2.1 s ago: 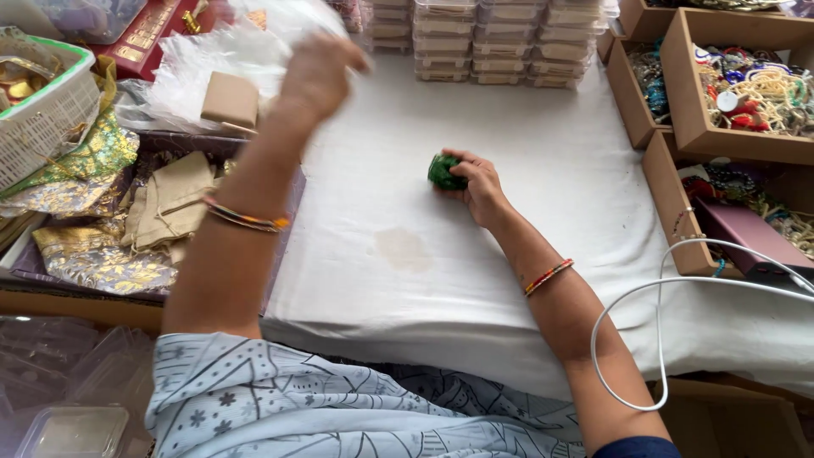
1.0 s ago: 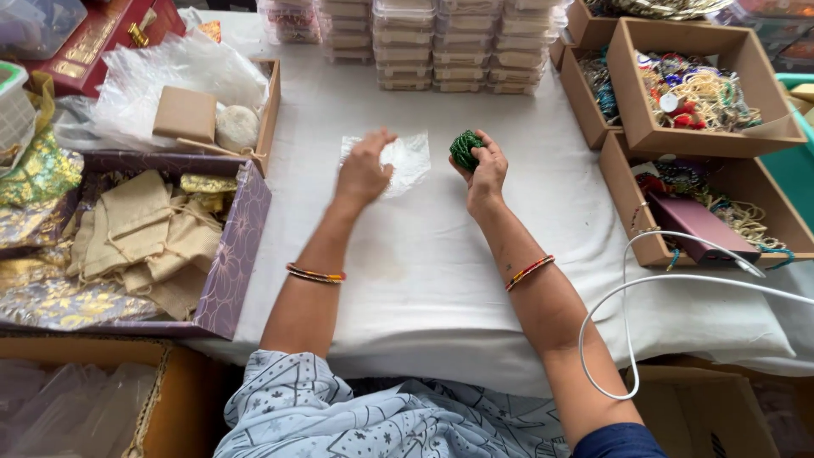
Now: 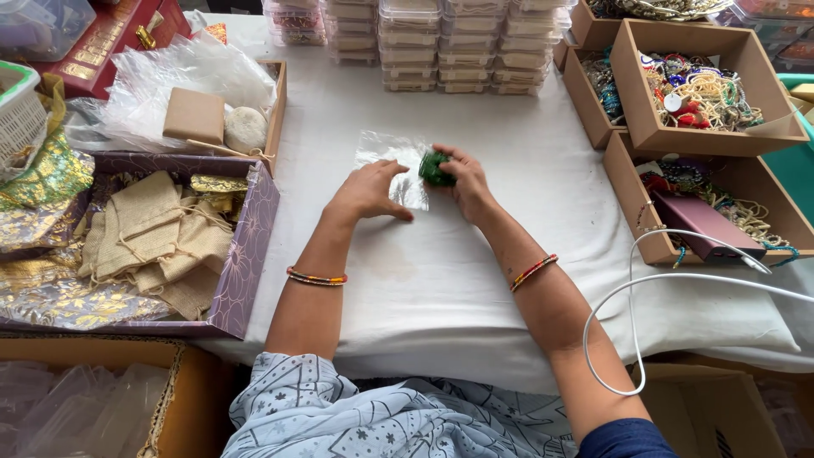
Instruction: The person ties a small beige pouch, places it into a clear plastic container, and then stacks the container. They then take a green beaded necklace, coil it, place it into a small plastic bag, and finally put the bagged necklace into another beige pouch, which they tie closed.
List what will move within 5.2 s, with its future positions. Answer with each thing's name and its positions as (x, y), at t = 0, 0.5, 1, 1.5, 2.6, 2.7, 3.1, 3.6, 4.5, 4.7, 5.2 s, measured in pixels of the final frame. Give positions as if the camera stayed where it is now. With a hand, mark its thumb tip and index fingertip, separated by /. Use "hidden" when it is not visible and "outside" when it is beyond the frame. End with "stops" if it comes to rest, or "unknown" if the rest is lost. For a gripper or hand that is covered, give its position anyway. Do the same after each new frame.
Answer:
green beaded necklace: (436, 168) (432, 165) (425, 170) (416, 179) (427, 185) (424, 191) (440, 176) (409, 174) (415, 184) (411, 186) (406, 182)
small clear plastic bag: (396, 168) (384, 153) (379, 146) (406, 147) (425, 174) (425, 174) (432, 152) (423, 145) (436, 154) (430, 155) (435, 164)
left hand: (412, 220)/(402, 168) (398, 181)/(395, 179) (399, 178)/(407, 166) (398, 179)/(417, 159) (422, 165)/(420, 162) (420, 163)/(420, 160) (418, 180)/(379, 118) (413, 173)/(414, 152) (417, 183)/(422, 166) (413, 179)/(420, 164) (398, 167)/(411, 158)
right hand: (444, 165)/(434, 149) (444, 169)/(431, 144) (435, 168)/(422, 149) (423, 180)/(427, 167) (426, 159)/(438, 152) (422, 170)/(436, 161) (443, 142)/(446, 137) (450, 142)/(453, 130) (461, 153)/(466, 148) (462, 163)/(458, 150) (464, 166)/(461, 158)

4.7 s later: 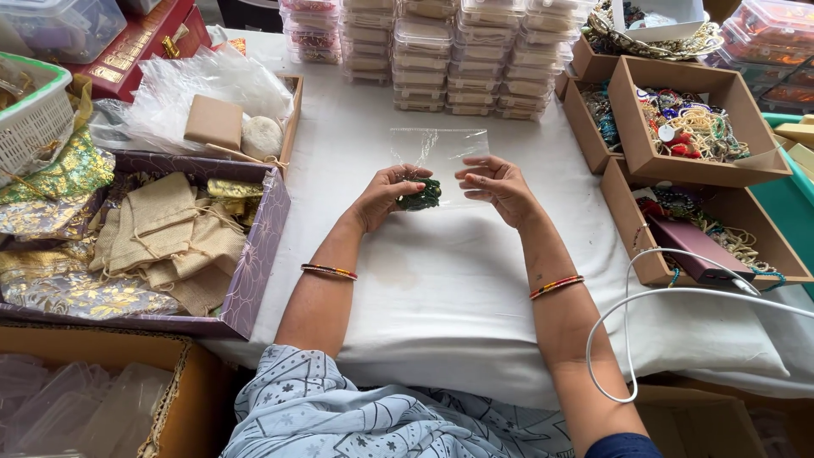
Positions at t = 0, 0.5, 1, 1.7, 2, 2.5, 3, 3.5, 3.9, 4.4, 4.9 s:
green beaded necklace: (420, 193) (415, 190) (419, 165) (444, 181) (443, 198) (456, 197) (443, 208) (442, 211) (443, 209) (439, 209) (416, 195)
small clear plastic bag: (439, 165) (443, 175) (448, 159) (467, 158) (462, 161) (472, 165) (458, 169) (450, 187) (451, 189) (445, 189) (415, 190)
left hand: (423, 187)/(429, 173) (408, 175)/(421, 168) (397, 176)/(412, 148) (427, 172)/(423, 179) (446, 203)/(436, 180) (448, 211)/(443, 199) (447, 206)/(445, 185) (444, 207)/(442, 190) (442, 205)/(441, 188) (438, 199)/(438, 183) (415, 177)/(413, 170)
right hand: (469, 174)/(466, 162) (470, 177)/(468, 170) (481, 171)/(481, 156) (464, 163)/(454, 167) (455, 175)/(450, 175) (467, 165)/(463, 170) (449, 177)/(445, 181) (445, 186)/(446, 181) (447, 185)/(449, 182) (443, 188)/(443, 181) (421, 211)/(414, 178)

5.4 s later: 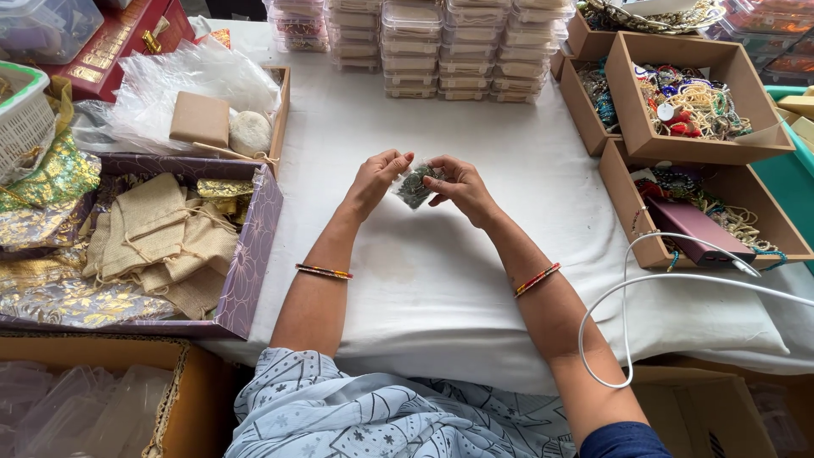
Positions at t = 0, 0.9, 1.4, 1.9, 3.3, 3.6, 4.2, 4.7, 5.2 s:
green beaded necklace: (417, 187) (423, 184) (425, 184) (419, 183) (409, 186) (418, 175) (420, 162) (426, 147) (411, 166)
small clear plastic bag: (417, 186) (421, 182) (423, 182) (418, 181) (409, 185) (418, 174) (420, 162) (427, 143) (411, 163)
beige drawstring pouch: (151, 204) (151, 204) (154, 192) (211, 43) (385, 153) (384, 144) (390, 133) (386, 144) (396, 166)
left hand: (407, 156)/(406, 174) (198, 147)/(190, 136) (152, 224)/(150, 209) (217, 65)/(211, 72) (393, 165)/(394, 162) (394, 169)/(399, 156) (404, 172)/(390, 153) (420, 169)/(413, 158) (394, 162)/(400, 125)
right hand: (425, 178)/(421, 170) (433, 168)/(427, 162) (435, 168)/(430, 162) (432, 167)/(428, 162) (418, 174)/(411, 169) (429, 163)/(423, 158) (436, 160)/(434, 152) (433, 151)/(430, 146) (415, 164)/(418, 151)

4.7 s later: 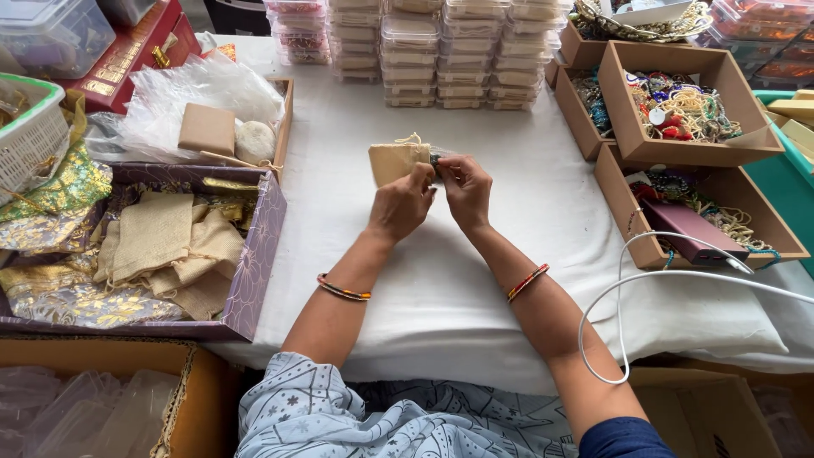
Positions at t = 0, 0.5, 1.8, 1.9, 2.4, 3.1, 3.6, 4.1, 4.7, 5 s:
green beaded necklace: (435, 163) (421, 182) hidden hidden hidden hidden hidden hidden hidden hidden
small clear plastic bag: (436, 159) (421, 180) hidden hidden hidden hidden hidden hidden hidden hidden
beige drawstring pouch: (397, 162) (407, 183) (421, 178) (428, 183) (427, 183) (424, 186) (418, 182) (425, 180) (427, 191) (422, 190)
left hand: (430, 185)/(423, 175) (403, 179)/(410, 143) (403, 158)/(412, 143) (403, 158)/(414, 160) (426, 208)/(417, 174) (402, 195)/(404, 197) (410, 201)/(409, 187) (422, 183)/(415, 174) (421, 175)/(422, 173) (426, 190)/(420, 171)
right hand: (442, 167)/(440, 162) (425, 181)/(427, 168) (434, 183)/(432, 181) (442, 193)/(436, 192) (439, 189)/(440, 172) (426, 213)/(424, 180) (416, 216)/(419, 171) (431, 182)/(432, 164) (432, 181)/(430, 179) (431, 181)/(434, 177)

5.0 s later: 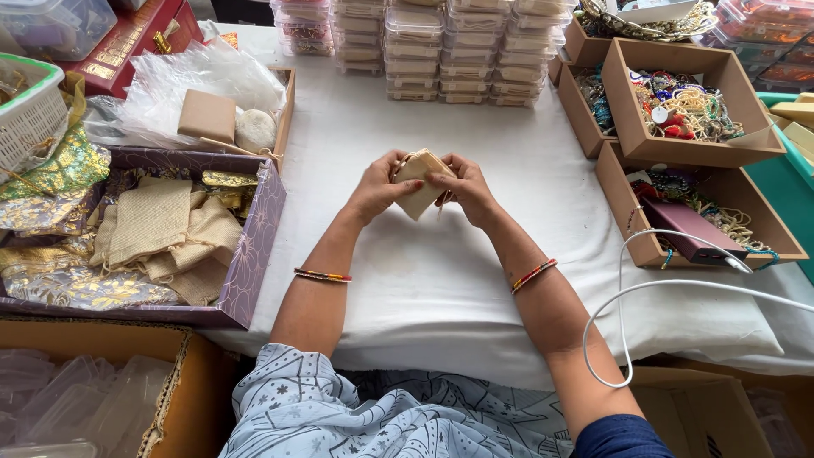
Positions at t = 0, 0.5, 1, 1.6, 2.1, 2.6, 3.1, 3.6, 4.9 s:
left hand: (424, 182)/(418, 163) (419, 206)/(414, 184) (423, 205)/(419, 197) (414, 201)/(412, 195) (411, 199)/(411, 192) (412, 199)/(410, 196) (422, 231)/(411, 204) (423, 201)/(408, 189) (420, 181)/(411, 181)
right hand: (429, 173)/(433, 169) (451, 205)/(430, 204) (434, 179)/(432, 166) (433, 177)/(433, 174) (432, 181)/(435, 178) (421, 210)/(421, 201) (430, 200)/(423, 196) (427, 187)/(429, 184) (425, 187)/(427, 173)

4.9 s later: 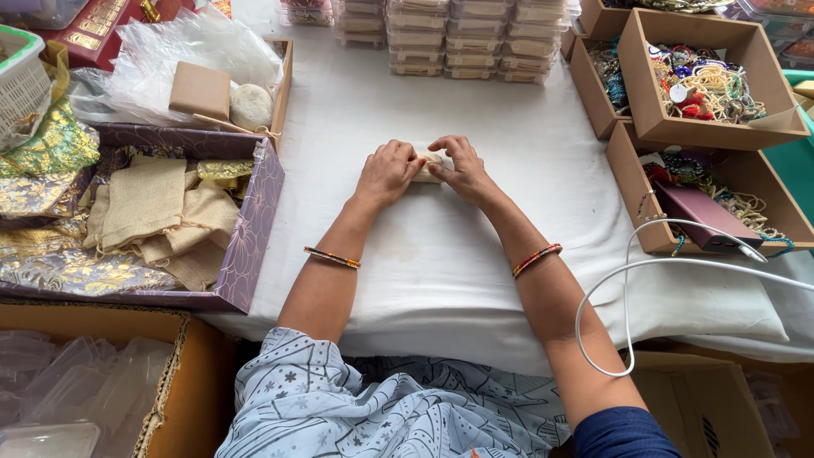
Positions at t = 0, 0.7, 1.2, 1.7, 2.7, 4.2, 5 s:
beige drawstring pouch: (429, 168) (428, 162) (436, 161) (432, 161) (432, 150) (428, 152) (425, 157)
left hand: (422, 160)/(412, 160) (422, 152)/(415, 153) (430, 173)/(430, 151) (426, 171)/(421, 148) (433, 160)/(422, 149) (426, 155)/(420, 139) (414, 153)/(409, 141)

